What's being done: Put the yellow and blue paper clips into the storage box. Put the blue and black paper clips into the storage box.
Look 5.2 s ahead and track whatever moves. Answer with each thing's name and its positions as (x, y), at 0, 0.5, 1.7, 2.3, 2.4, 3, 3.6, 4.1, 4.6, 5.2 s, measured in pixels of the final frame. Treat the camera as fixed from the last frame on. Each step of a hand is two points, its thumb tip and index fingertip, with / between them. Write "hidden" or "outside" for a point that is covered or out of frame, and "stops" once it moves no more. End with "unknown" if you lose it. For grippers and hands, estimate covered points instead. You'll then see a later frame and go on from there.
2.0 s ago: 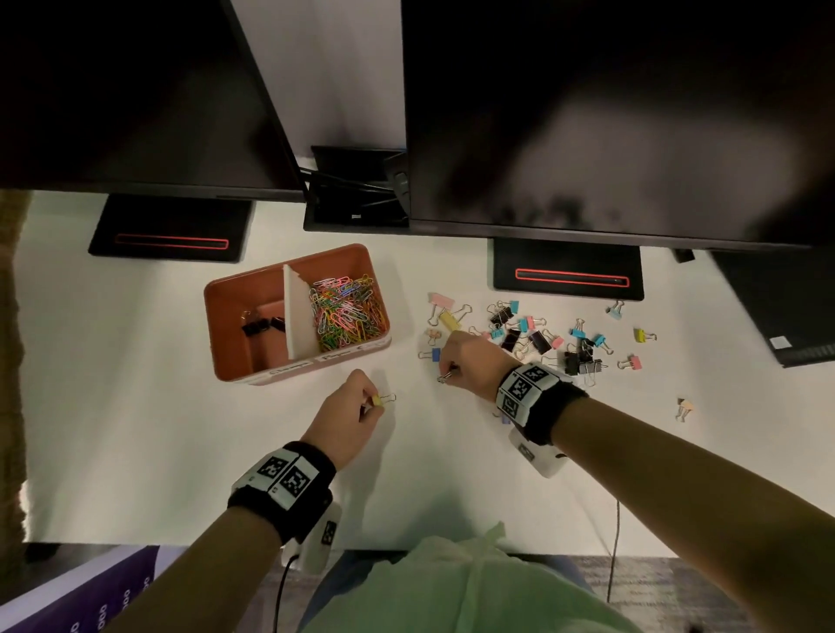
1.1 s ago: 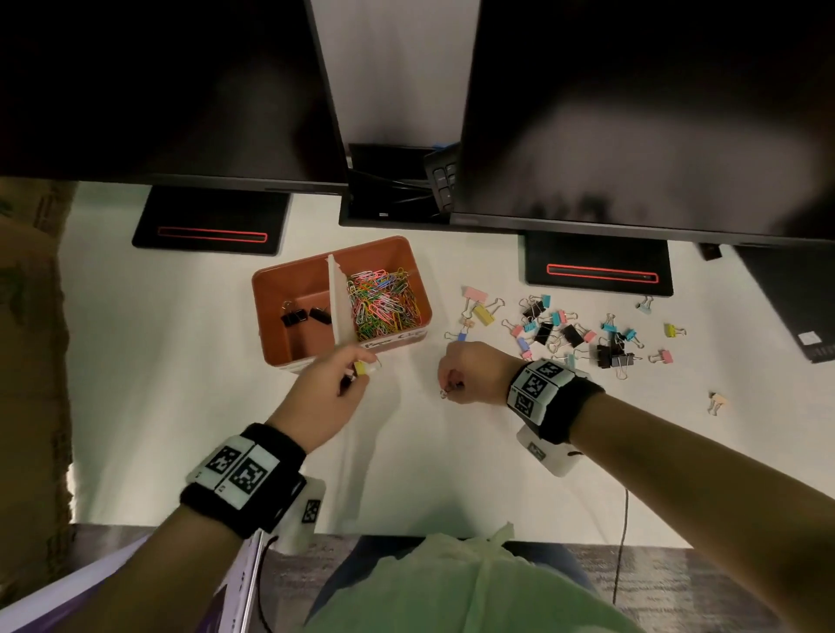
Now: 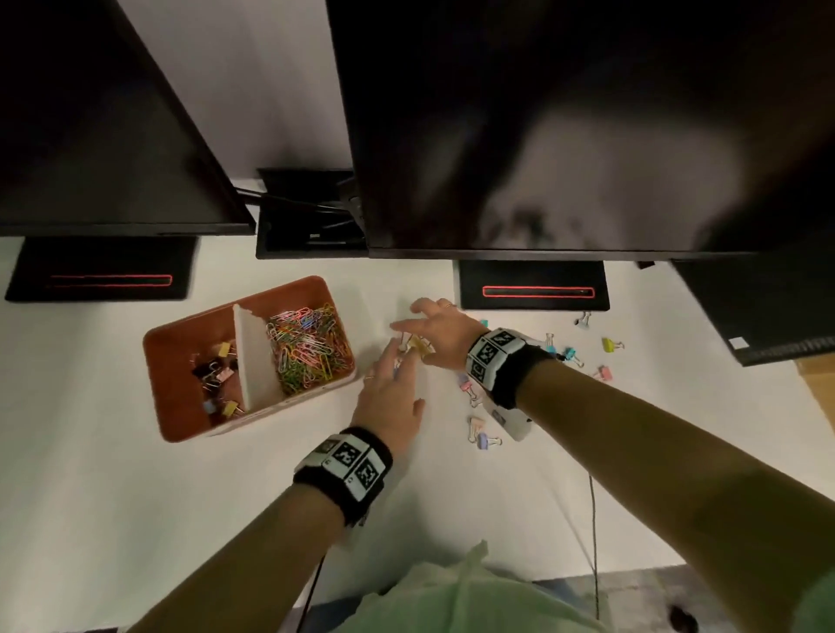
large yellow binder clip: (420, 345) (421, 365) hidden (225, 397) (225, 397) (225, 397) (225, 397) hidden hidden hidden
large pink binder clip: hidden hidden (205, 356) (223, 372) (223, 372) (223, 372) (223, 372) hidden hidden hidden
lavender blue binder clip: (466, 381) (466, 381) (466, 381) (466, 381) (466, 381) (448, 379) (426, 398) (201, 378) hidden hidden
bunch of black binder clips: (483, 353) (483, 353) (483, 353) (483, 353) (483, 353) (467, 357) (456, 367) (277, 367) hidden hidden
left hand: (421, 396)/(415, 347) (398, 408)/(398, 383) (137, 375)/(156, 355) (447, 419)/(454, 376) (468, 414)/(468, 369) (449, 391)/(450, 378) (428, 407)/(426, 396) (215, 391)/(204, 377) (206, 392)/(210, 373) (467, 414)/(460, 359)
right hand: (427, 350)/(396, 323) (424, 381)/(415, 349) (158, 393)/(170, 353) (496, 382)/(500, 330) (499, 384)/(499, 327) (479, 375)/(460, 340) (461, 383)/(448, 357) (287, 392)/(266, 361) (329, 337)/(318, 313) (481, 370)/(470, 322)

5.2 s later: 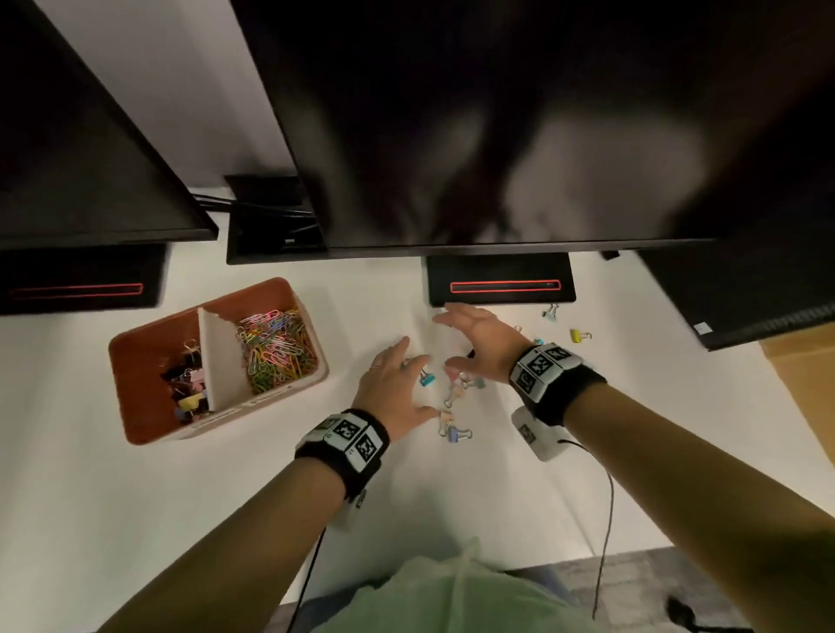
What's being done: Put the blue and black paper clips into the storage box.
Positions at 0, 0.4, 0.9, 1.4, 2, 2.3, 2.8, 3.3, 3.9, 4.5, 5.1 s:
teal binder clip: (427, 378) (441, 389) (396, 400) (240, 438) outside outside (350, 439) (386, 441) (401, 441) (457, 432) (387, 450)
small pink binder clip: (462, 381) (462, 381) (437, 382) (322, 381) (108, 378) hidden hidden hidden hidden hidden hidden
periwinkle binder clip: (454, 433) (454, 433) (454, 433) (454, 433) (454, 433) (454, 433) (454, 433) (454, 433) (454, 433) (470, 439) hidden
black binder clip: hidden hidden hidden hidden hidden hidden (475, 376) (457, 383) (466, 388) (458, 409) (450, 431)
left hand: (435, 408)/(428, 354) (443, 446)/(433, 380) (403, 411)/(403, 401) (336, 453)/(340, 440) (123, 387)/(127, 365) (146, 396)/(151, 366) (368, 439)/(383, 413) (379, 439)/(390, 420) (398, 437)/(395, 428) (439, 432)/(456, 414) (393, 441)/(387, 435)
right hand: (448, 364)/(437, 318) (445, 400)/(428, 346) (435, 394)/(432, 390) (393, 399)/(389, 402) (135, 387)/(131, 370) (241, 360)/(236, 338) (483, 437)/(463, 385) (468, 413)/(468, 412) (465, 409)/(456, 394) (474, 453)/(466, 443) (448, 435)/(439, 436)

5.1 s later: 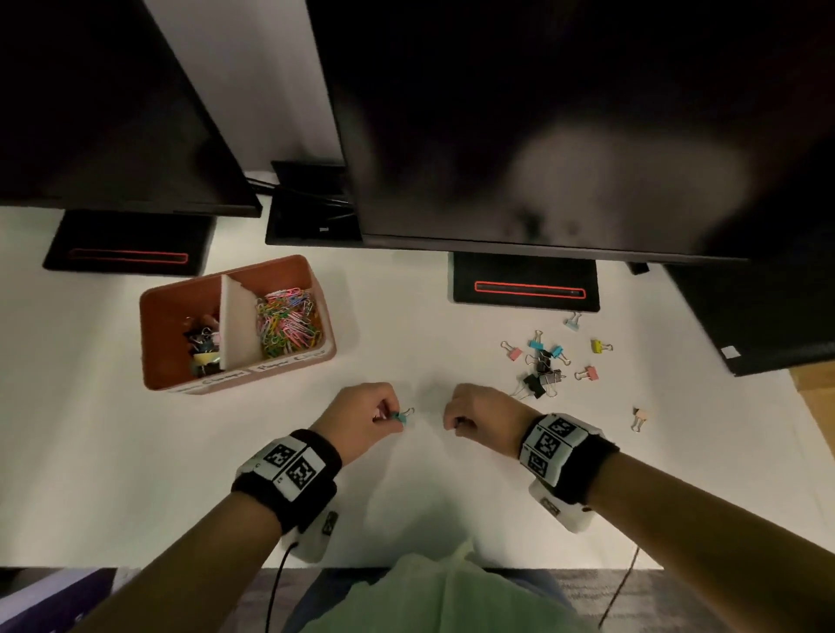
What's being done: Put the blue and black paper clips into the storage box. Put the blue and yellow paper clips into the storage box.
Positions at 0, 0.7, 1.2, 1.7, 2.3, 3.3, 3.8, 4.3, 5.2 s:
large black binder clip: (534, 385) (534, 385) (534, 385) (556, 358) (506, 363) hidden hidden hidden hidden
turquoise binder clip: (557, 352) (557, 352) (557, 352) (557, 352) (557, 352) (557, 352) (557, 352) (498, 365) (561, 331)
pale orange binder clip: (639, 416) hidden hidden hidden hidden hidden hidden (643, 420) (587, 376)
left hand: (404, 425)/(399, 418) (90, 276)/(157, 288) (475, 369)/(478, 332) (542, 385)/(541, 344) (483, 380)/(491, 366) (97, 296)/(147, 296) (397, 344)/(409, 325) (477, 372)/(489, 367) (551, 338)/(554, 319)
right hand: (459, 426)/(450, 427) (198, 291)/(189, 277) (532, 346)/(539, 319) (551, 389)/(545, 336) (535, 377)/(523, 354) (149, 333)/(149, 284) (490, 353)/(481, 333) (647, 426)/(643, 423) (595, 376)/(589, 377)

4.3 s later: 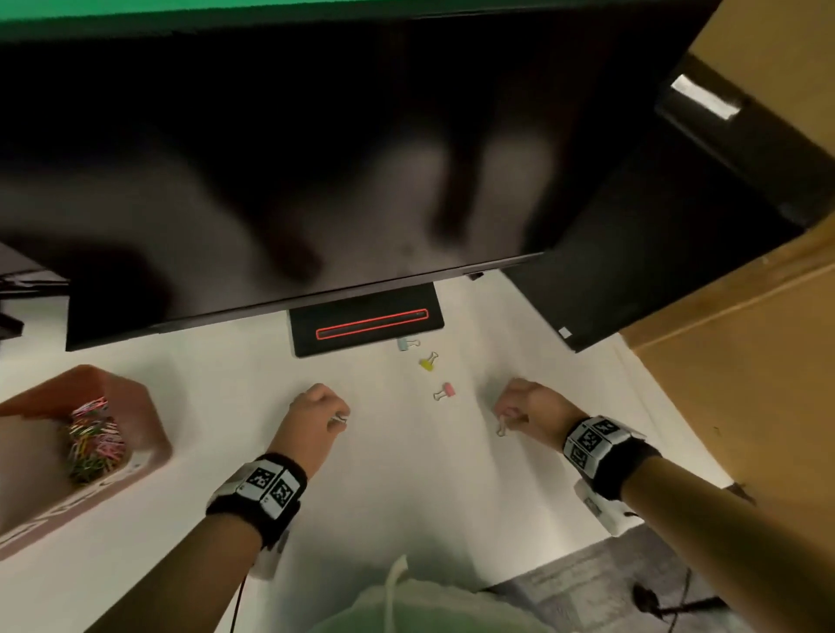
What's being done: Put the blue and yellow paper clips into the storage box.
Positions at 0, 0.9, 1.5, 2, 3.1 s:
turquoise binder clip: (339, 419) (383, 376) hidden hidden hidden
pale blue binder clip: (406, 345) (403, 350) (383, 383) (372, 402) (254, 478)
bright yellow binder clip: (428, 363) (428, 363) (430, 364) (458, 381) (358, 434)
pale orange binder clip: (502, 423) (446, 394) (444, 415) (444, 415) hidden
left hand: (335, 425)/(346, 417) (401, 368)/(403, 347) (383, 385)/(389, 374) (375, 408)/(369, 402) (270, 484)/(257, 482)
right hand: (506, 428)/(501, 427) (451, 393)/(448, 395) (445, 374)/(423, 357) (455, 385)/(447, 385) (364, 442)/(350, 438)

